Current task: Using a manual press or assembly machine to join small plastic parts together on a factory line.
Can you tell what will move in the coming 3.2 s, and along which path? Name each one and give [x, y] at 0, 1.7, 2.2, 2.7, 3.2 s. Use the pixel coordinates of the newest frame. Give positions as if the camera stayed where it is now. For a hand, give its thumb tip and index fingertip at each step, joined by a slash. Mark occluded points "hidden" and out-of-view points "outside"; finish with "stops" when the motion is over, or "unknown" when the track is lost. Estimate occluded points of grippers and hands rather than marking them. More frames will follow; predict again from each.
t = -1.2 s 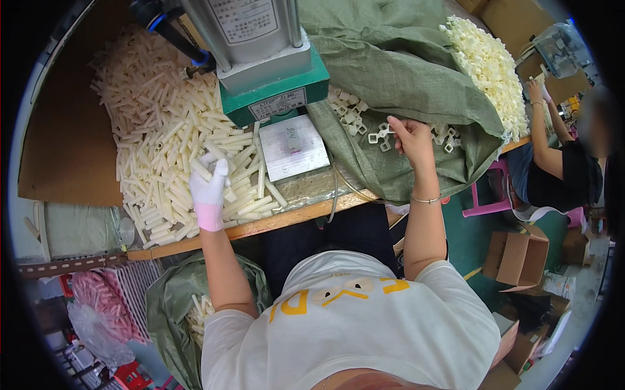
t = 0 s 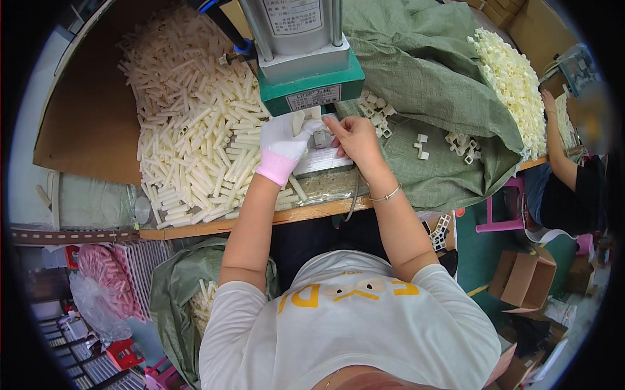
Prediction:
green woven sack of assembled parts: [187, 300] [220, 340] [215, 323] [220, 316] [202, 315]
white plastic connector: hidden [414, 122] [422, 128] [433, 134] [421, 139]
left hand: [317, 126]/[310, 117] [224, 348]/[223, 346] [205, 378]/[199, 378] [208, 381]/outside [131, 334]/[118, 320]
right hand: [326, 122]/[337, 140] [412, 129]/[418, 121] [421, 135]/[427, 130] [436, 129]/[444, 131] [430, 131]/[433, 139]

